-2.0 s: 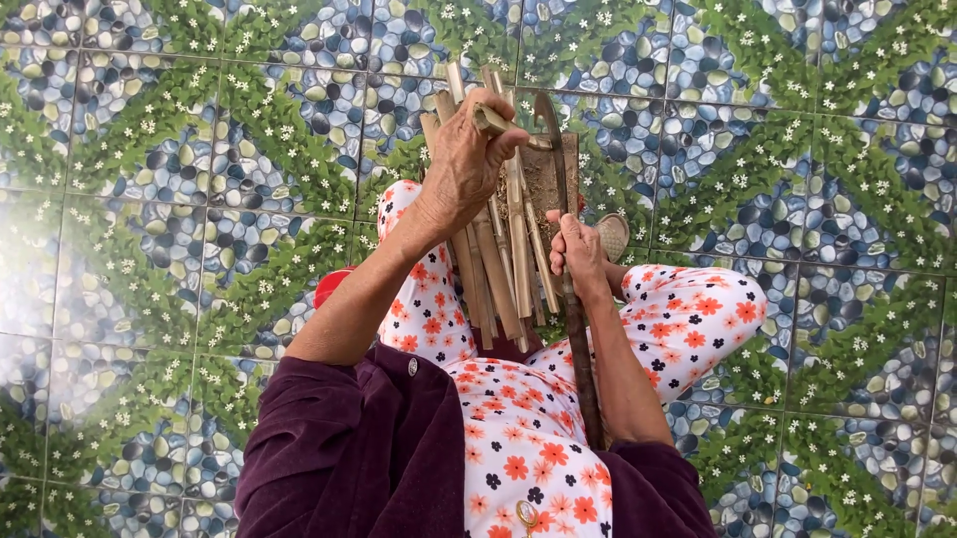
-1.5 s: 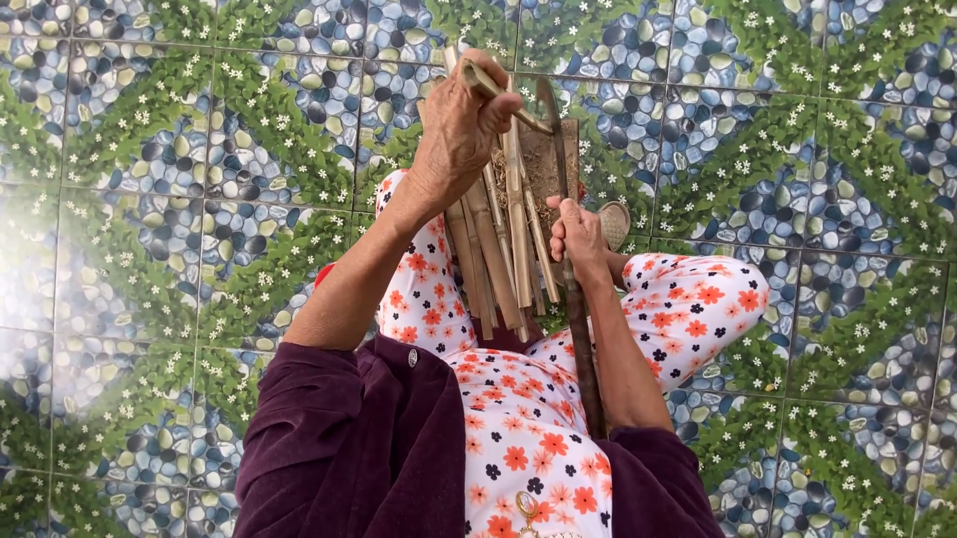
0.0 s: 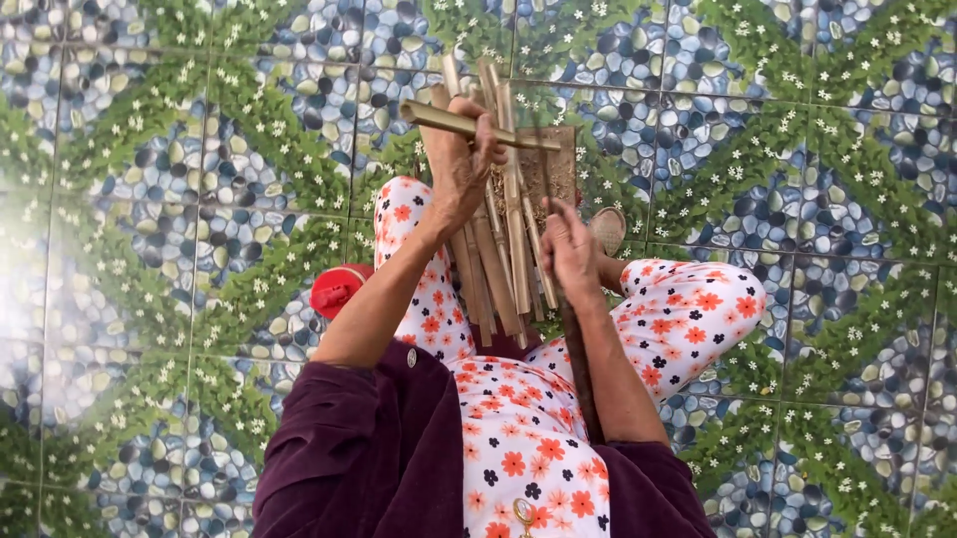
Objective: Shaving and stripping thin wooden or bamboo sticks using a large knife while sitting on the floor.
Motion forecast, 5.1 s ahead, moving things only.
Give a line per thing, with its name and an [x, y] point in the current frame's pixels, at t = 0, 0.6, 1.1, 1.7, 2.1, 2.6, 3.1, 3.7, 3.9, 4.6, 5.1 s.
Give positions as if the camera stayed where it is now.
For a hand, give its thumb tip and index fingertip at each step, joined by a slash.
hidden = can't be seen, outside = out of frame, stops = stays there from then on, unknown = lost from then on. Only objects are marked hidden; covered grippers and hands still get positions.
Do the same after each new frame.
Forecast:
long hooked knife: [559, 257] [541, 251] [561, 251] [560, 256] [600, 241] [580, 257] [576, 259] stops
narrow split bamboo stick: [481, 130] [477, 118] [450, 126] [432, 143] [408, 158] [486, 215] [499, 216] [499, 216] [499, 216] hidden hidden
left hand: [485, 112]/[489, 124] [475, 103]/[480, 111] [448, 107]/[454, 116] [420, 125]/[432, 128] [379, 92]/[380, 90] [485, 157]/[478, 153] [447, 147]/[439, 148] [467, 152]/[447, 141] [471, 144]/[457, 133] [466, 143]/[462, 132] [466, 131]/[456, 106]
right hand: [554, 217]/[547, 203] [534, 224]/[532, 208] [550, 212]/[554, 194] [556, 215]/[559, 195] [602, 212]/[602, 198] [582, 223]/[576, 213] [577, 229]/[571, 218] stops

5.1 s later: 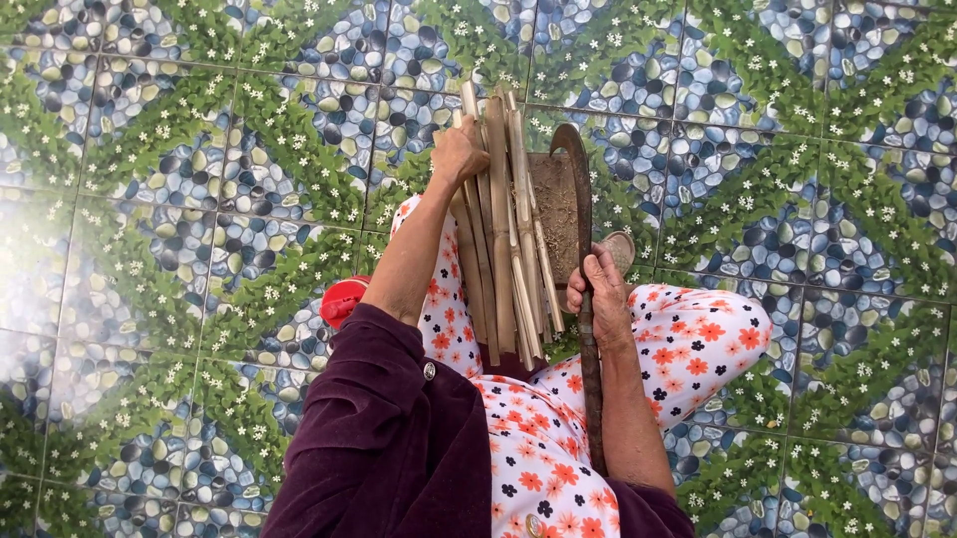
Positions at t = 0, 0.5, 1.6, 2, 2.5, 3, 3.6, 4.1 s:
long hooked knife: [586, 288] [590, 286] [590, 277] [621, 275] [547, 287] [545, 288] [541, 281] [549, 281]
wide split bamboo stick: [480, 239] [486, 239] [479, 209] [505, 102] [515, 156] [512, 171] [512, 183] [520, 183]
left hand: [482, 154]/[473, 129] [480, 141]/[471, 128] [414, 58]/[414, 54] [473, 44]/[474, 29] [489, 130]/[476, 112] [480, 170]/[460, 144] [479, 181]/[467, 152] [483, 174]/[477, 149]
right hand: [589, 257]/[581, 243] [593, 256]/[585, 244] [594, 251]/[594, 246] [629, 250]/[623, 249] [550, 279]/[546, 256] [549, 278]/[544, 258] [541, 282]/[537, 259] [551, 279]/[545, 258]

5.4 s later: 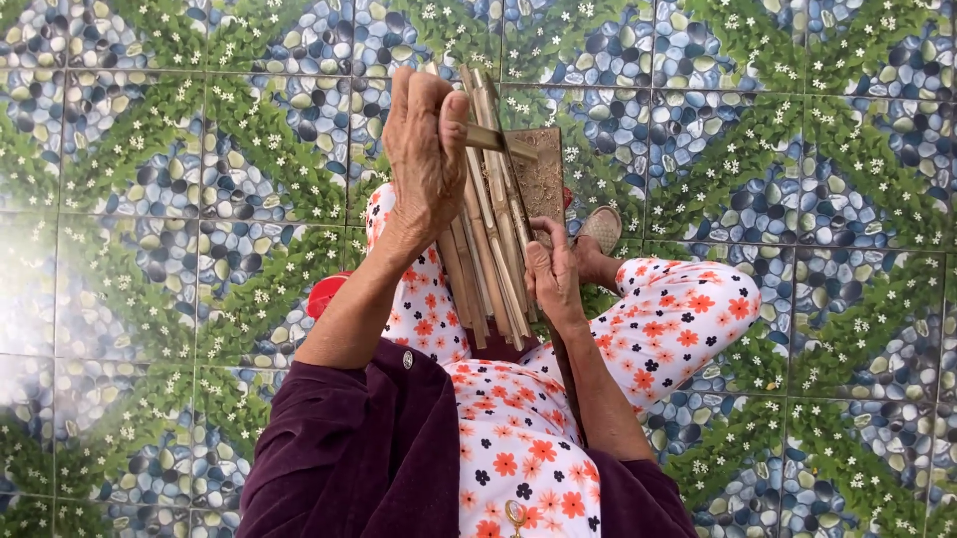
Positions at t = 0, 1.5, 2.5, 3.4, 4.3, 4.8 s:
left hand: [450, 103]/[450, 114] [493, 146]/[475, 123] [501, 141]/[483, 118] [480, 155]/[464, 130] [470, 149]/[452, 124] [473, 151]/[456, 128]

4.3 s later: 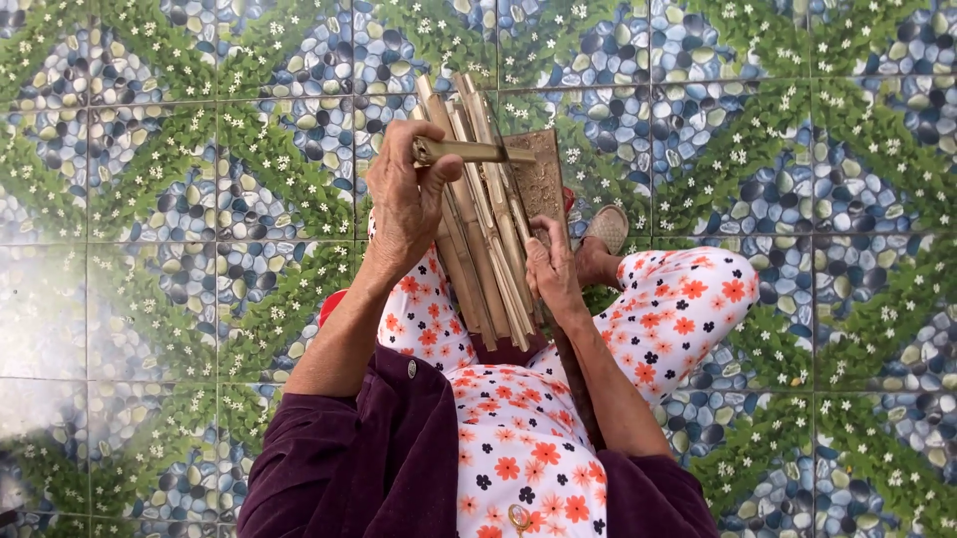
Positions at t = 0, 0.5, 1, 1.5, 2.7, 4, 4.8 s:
long hooked knife: [538, 260] [531, 262] [536, 260] [546, 258] [553, 244] [576, 298] [611, 277]
wide split bamboo stick: [477, 151] [472, 154] [470, 151] [472, 145] [380, 148] [388, 128] [533, 285]
left hand: [452, 155]/[433, 132] [455, 157]/[437, 135] [456, 153]/[438, 134] [454, 142]/[440, 128] [359, 133]/[385, 134] [400, 117]/[395, 108] [531, 323]/[539, 278]
right hand: [534, 240]/[526, 223] [526, 244]/[521, 227] [532, 242]/[526, 226] [536, 233]/[534, 217] [546, 223]/[544, 205] [574, 294]/[570, 280] [616, 269]/[604, 253]

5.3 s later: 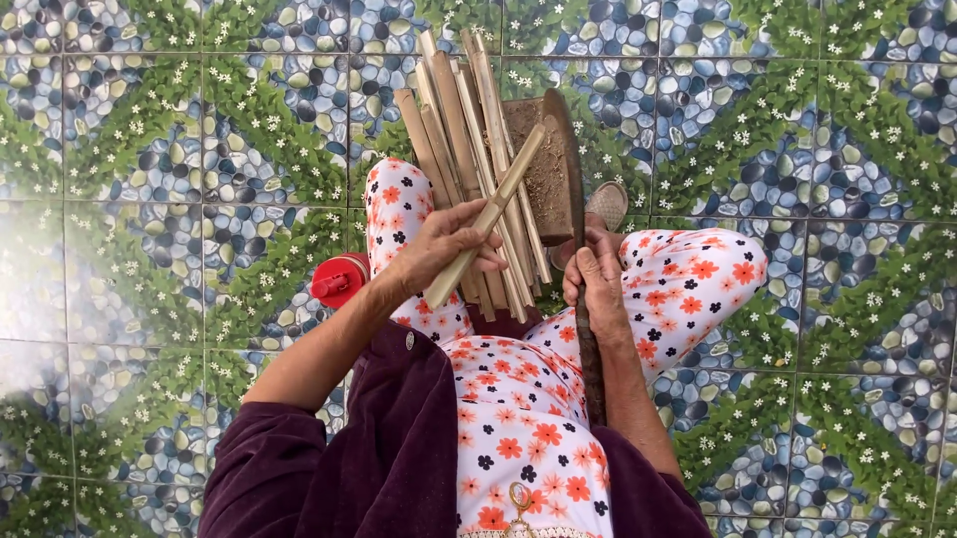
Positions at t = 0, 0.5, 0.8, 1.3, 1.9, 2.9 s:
long hooked knife: [580, 254] [573, 254] [571, 253] [532, 247] [533, 242] [532, 238]
wide split bamboo stick: [487, 215] [474, 171] [477, 161] [482, 139] [483, 139] [481, 147]
left hand: [480, 236]/[484, 203] [427, 175]/[454, 165] [455, 187]/[446, 149] [464, 149]/[452, 123] [471, 155]/[459, 131] [460, 164]/[452, 143]
right hand: [583, 248]/[576, 232] [574, 250]/[569, 235] [572, 248]/[566, 235] [531, 232]/[522, 215] [532, 231]/[524, 212] [527, 224]/[523, 208]

